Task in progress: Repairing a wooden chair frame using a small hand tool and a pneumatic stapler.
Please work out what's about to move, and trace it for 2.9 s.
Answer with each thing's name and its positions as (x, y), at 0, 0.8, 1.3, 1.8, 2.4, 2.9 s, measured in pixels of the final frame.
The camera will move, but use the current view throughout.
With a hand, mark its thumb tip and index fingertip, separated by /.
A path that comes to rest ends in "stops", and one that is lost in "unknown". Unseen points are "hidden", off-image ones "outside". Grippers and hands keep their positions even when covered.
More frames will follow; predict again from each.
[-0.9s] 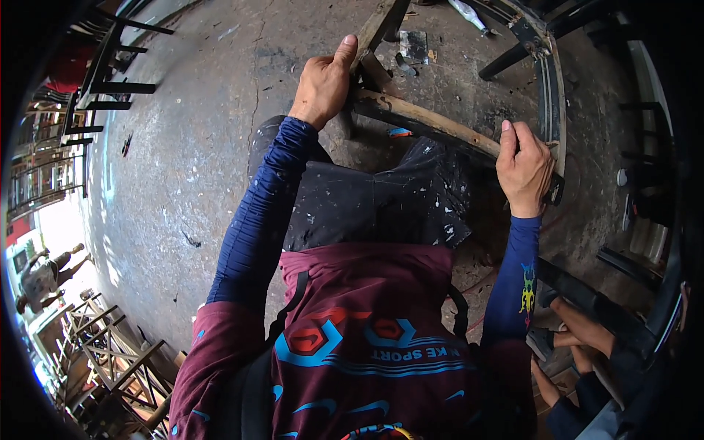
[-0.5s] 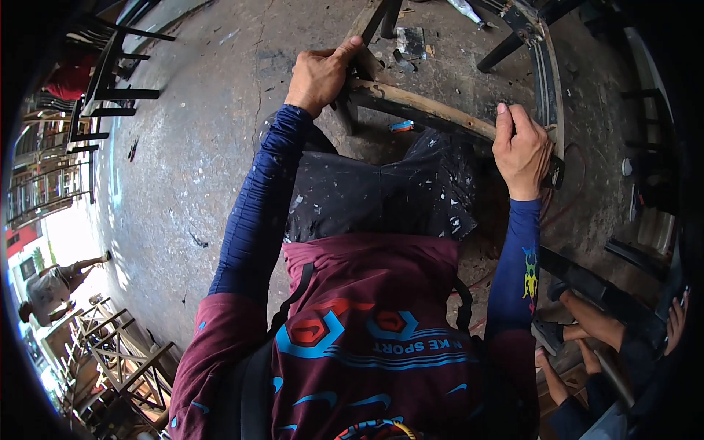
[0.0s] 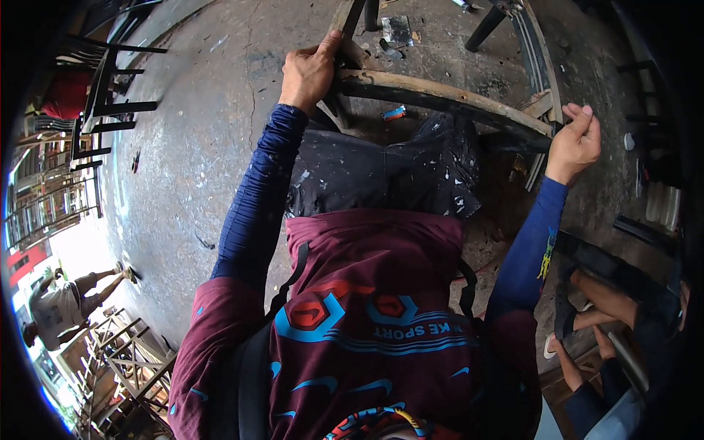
left hand: (339, 33)/(330, 51) (356, 34)/(348, 49) stops

